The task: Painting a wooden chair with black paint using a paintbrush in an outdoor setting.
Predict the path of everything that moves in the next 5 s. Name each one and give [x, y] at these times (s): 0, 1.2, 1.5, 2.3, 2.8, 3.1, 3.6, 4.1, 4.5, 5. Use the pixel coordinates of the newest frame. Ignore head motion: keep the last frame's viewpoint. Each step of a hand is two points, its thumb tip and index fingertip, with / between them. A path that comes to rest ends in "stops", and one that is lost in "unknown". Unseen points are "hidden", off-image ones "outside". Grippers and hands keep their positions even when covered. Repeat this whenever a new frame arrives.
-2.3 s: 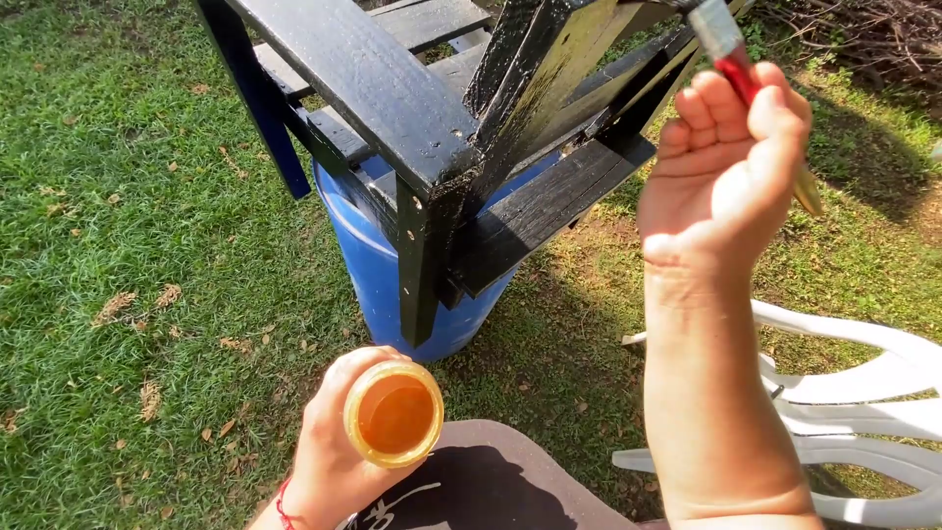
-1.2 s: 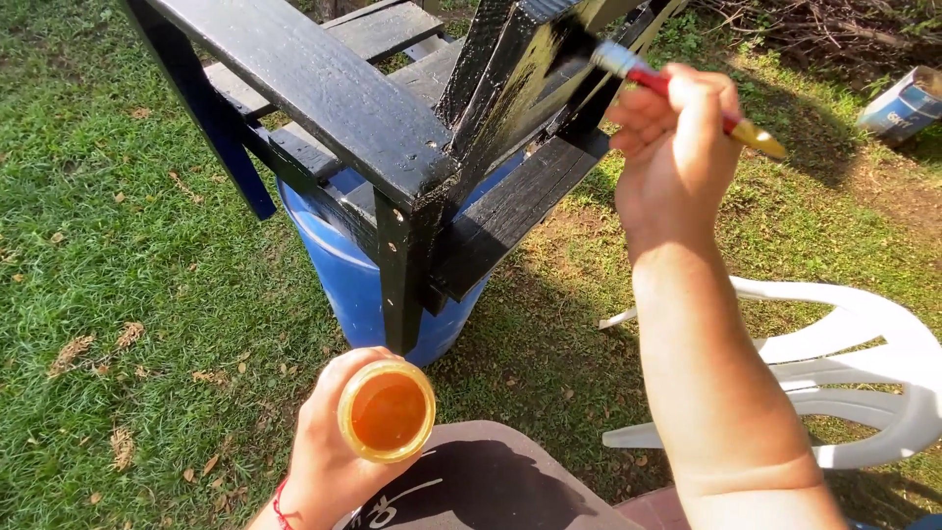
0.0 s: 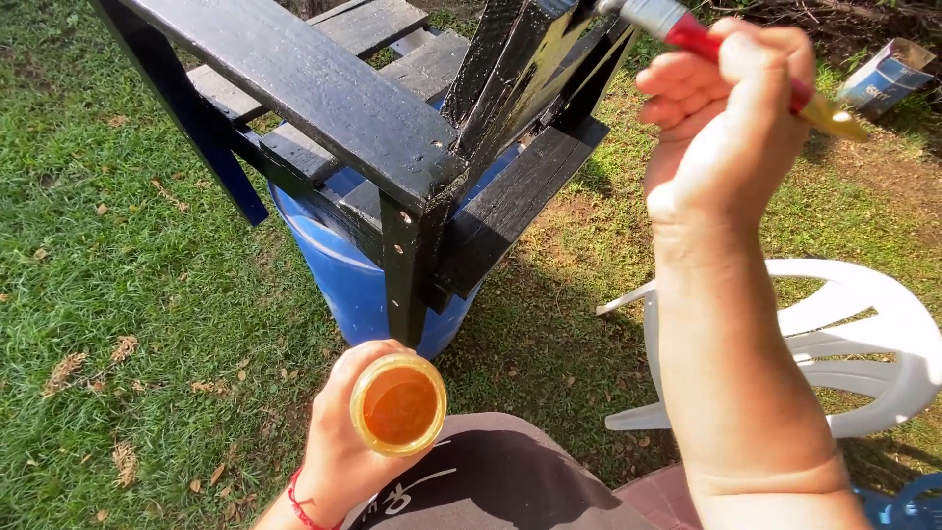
red-handled paintbrush: [704, 44] [733, 89] [528, 200] [488, 261] [534, 229] [496, 251] [514, 256] [474, 256] [521, 248] [502, 249]
open jar of amber liquid: [399, 402] [403, 414] [390, 418] [391, 423] [397, 402] [400, 395] [386, 386] [402, 373] [418, 359] [413, 356]
left hand: [437, 424]/[395, 350] [440, 436]/[406, 365] [435, 432]/[396, 365] [446, 429]/[399, 372] [448, 408]/[399, 349] [451, 396]/[394, 342] [435, 387]/[383, 338] [448, 381]/[397, 328] [460, 364]/[407, 317] [456, 364]/[407, 316]
right hand: [738, 49]/[723, 40] [782, 101]/[760, 91] [522, 229]/[522, 213] [483, 265]/[468, 267] [531, 237]/[523, 225] [491, 256]/[492, 250] [523, 253]/[504, 248] [478, 259]/[461, 251] [531, 256]/[520, 244] [510, 250]/[500, 237]

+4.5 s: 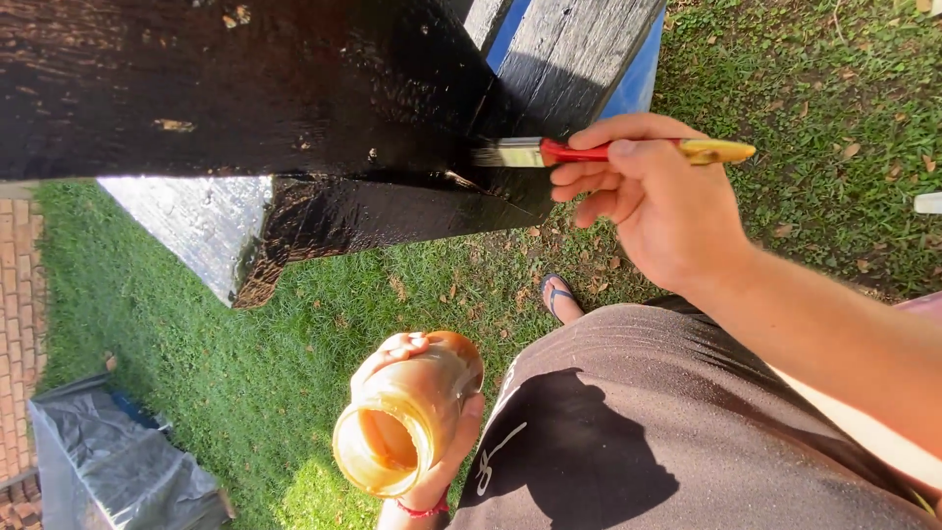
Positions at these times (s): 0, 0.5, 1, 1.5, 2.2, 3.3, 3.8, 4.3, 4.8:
red-handled paintbrush: [581, 152] [542, 169] [543, 162] [508, 185] [538, 161] [520, 177] [602, 151] [531, 186] [602, 171]
open jar of amber liquid: [405, 417] [403, 408] [405, 402] [403, 401] [401, 425] [397, 450] [418, 462] [461, 500] outside
left hand: [474, 397]/[395, 350] [475, 390]/[399, 343] [476, 381]/[399, 336] [472, 382]/[397, 337] [472, 406]/[399, 358] [462, 425]/[381, 386] [478, 438]/[401, 398] [520, 487]/[443, 441] [527, 513]/[450, 476]
right hand: [609, 154]/[574, 148] [566, 157]/[527, 156] [572, 154]/[535, 149] [516, 202]/[489, 188] [557, 208]/[536, 189] [564, 198]/[509, 210] [610, 216]/[594, 202] [531, 203]/[512, 188] [679, 243]/[652, 171]

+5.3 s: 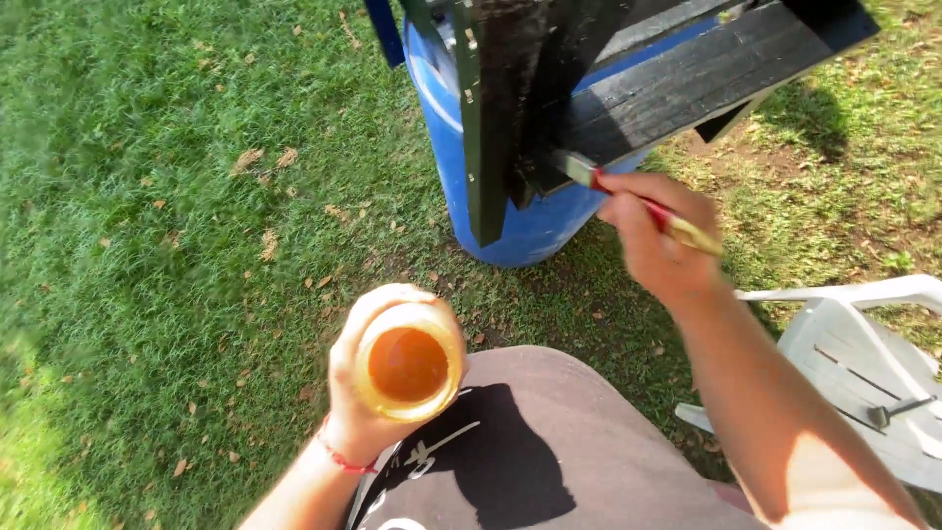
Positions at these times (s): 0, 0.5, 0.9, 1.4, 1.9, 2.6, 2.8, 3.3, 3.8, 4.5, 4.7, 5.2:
red-handled paintbrush: [618, 190] [646, 368] [542, 298] [667, 230] [675, 60] [607, 124] [602, 151] [617, 101] [595, 127] [617, 108] [627, 135] [725, 22]
open jar of amber liquid: [408, 359] [465, 324] [464, 318] [491, 292] [482, 268] [453, 265] [452, 267] [455, 279] [439, 289] [438, 292] [434, 290] [442, 285]
left hand: [462, 372]/[411, 296] [489, 365]/[451, 274] [490, 351]/[449, 265] [508, 323]/[477, 246] [506, 302]/[477, 223] [480, 296]/[454, 226] [482, 297]/[453, 226] [489, 312]/[459, 238] [481, 320]/[444, 245] [479, 321]/[440, 237] [475, 319]/[436, 235] [480, 311]/[446, 231]
right hand: [623, 186]/[602, 181] [677, 407]/[670, 359] [561, 296]/[557, 266] [730, 208]/[710, 202] [688, 43]/[696, 52] [611, 131]/[617, 125] [597, 160]/[597, 155] [609, 131]/[621, 120] [600, 127]/[597, 124] [621, 110]/[626, 105] [627, 136]/[629, 129] [747, 40]/[751, 30]

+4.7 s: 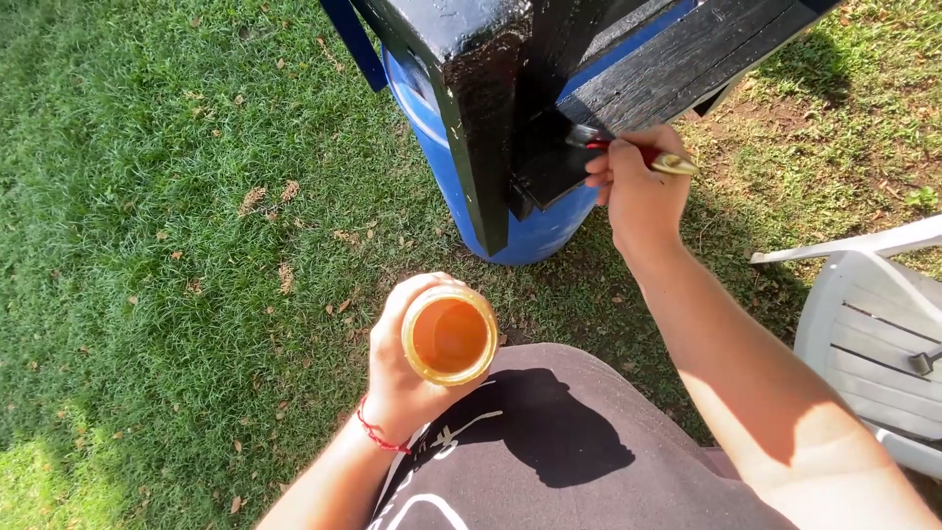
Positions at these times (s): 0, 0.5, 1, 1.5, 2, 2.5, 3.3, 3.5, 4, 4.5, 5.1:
red-handled paintbrush: [615, 147] [692, 45] [634, 97] [626, 111] [633, 120] [600, 140] [632, 93] [589, 141] [575, 145] outside [589, 167]
open jar of amber liquid: [449, 334] [456, 327] [450, 328] [447, 328] [442, 327] [446, 324] [446, 327] [444, 326] [426, 333] [431, 329] [421, 318]
left hand: [492, 355]/[443, 281] [496, 347]/[452, 276] [489, 353]/[443, 276] [489, 353]/[448, 287] [483, 349]/[441, 286] [488, 347]/[447, 284] [483, 351]/[447, 279] [481, 350]/[441, 277] [472, 351]/[431, 282] [472, 348]/[433, 277] [458, 343]/[426, 270]
right hand: [616, 147]/[617, 141] [716, 59]/[718, 50] [646, 103]/[647, 102] [636, 113]/[639, 105] [637, 147]/[643, 131] [605, 140]/[603, 134] [645, 98]/[643, 98] [595, 143]/[599, 138] [581, 143]/[580, 140] [890, 29]/[873, 14] [593, 164]/[594, 162]

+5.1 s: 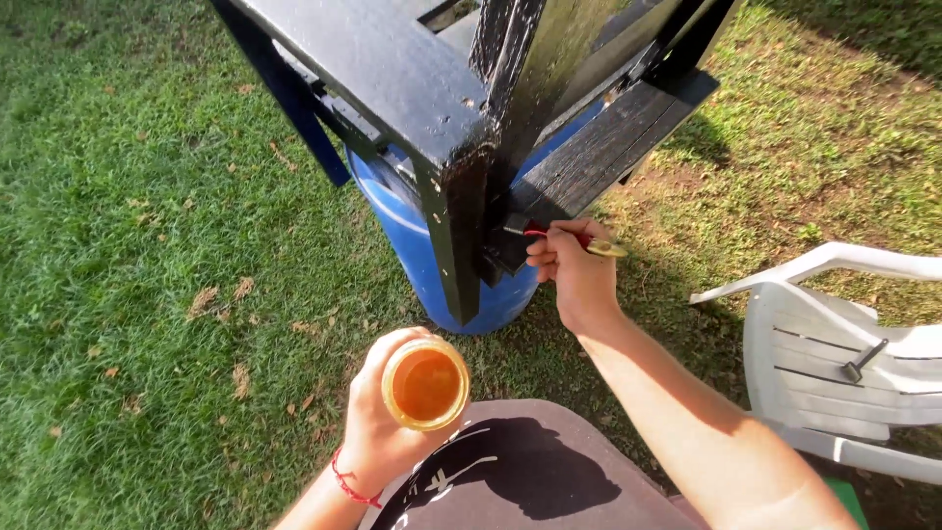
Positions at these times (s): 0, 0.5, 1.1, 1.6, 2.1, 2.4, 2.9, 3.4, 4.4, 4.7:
red-handled paintbrush: [548, 234] [873, 28] [717, 41] [739, 22] [818, 22] outside outside outside outside outside
open jar of amber liquid: [425, 383] [419, 373] [419, 365] [426, 369] [448, 376] [469, 374] [575, 387] [561, 371] [552, 310] [571, 306]
left hand: [462, 402]/[426, 337] [455, 403]/[421, 327] [453, 391]/[423, 320] [461, 394]/[429, 324] [479, 404]/[454, 329] [513, 400]/[480, 324] [625, 404]/[578, 336] [610, 384]/[558, 320] [578, 346]/[574, 274] [606, 327]/[586, 262]
right hand: [551, 231]/[551, 230] [928, 56]/[920, 33] [755, 62]/[740, 61] [777, 32]/[759, 45] [860, 47]/[846, 45] outside outside outside outside outside

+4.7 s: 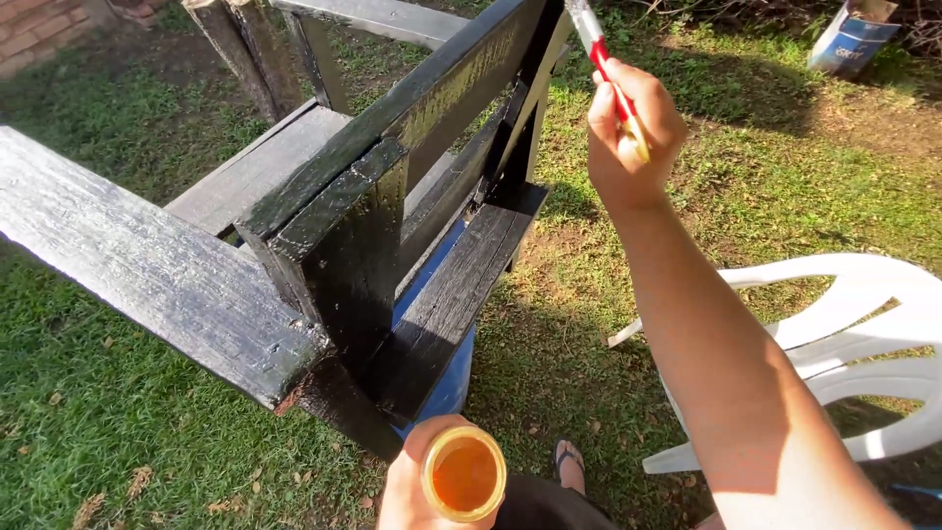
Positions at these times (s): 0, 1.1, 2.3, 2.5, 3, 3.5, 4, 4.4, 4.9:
red-handled paintbrush: [605, 66] [525, 148] [475, 204] [527, 191] [561, 213] [593, 235] [567, 156] [463, 171] [454, 180]
open jar of amber liquid: [464, 473] [557, 357] [596, 330] [579, 323] [573, 300] [575, 313] [560, 320] [544, 352] [544, 359]
left hand: [501, 485]/[468, 419] [591, 351]/[537, 323] [610, 313]/[562, 310] [598, 307]/[550, 303] [600, 285]/[568, 286] [600, 293]/[568, 291] [589, 318]/[526, 304] [568, 336]/[511, 328] [565, 334]/[517, 342]
right hand: [608, 84]/[606, 73] [569, 139]/[536, 137] [473, 204]/[464, 202] [514, 197]/[508, 195] unknown

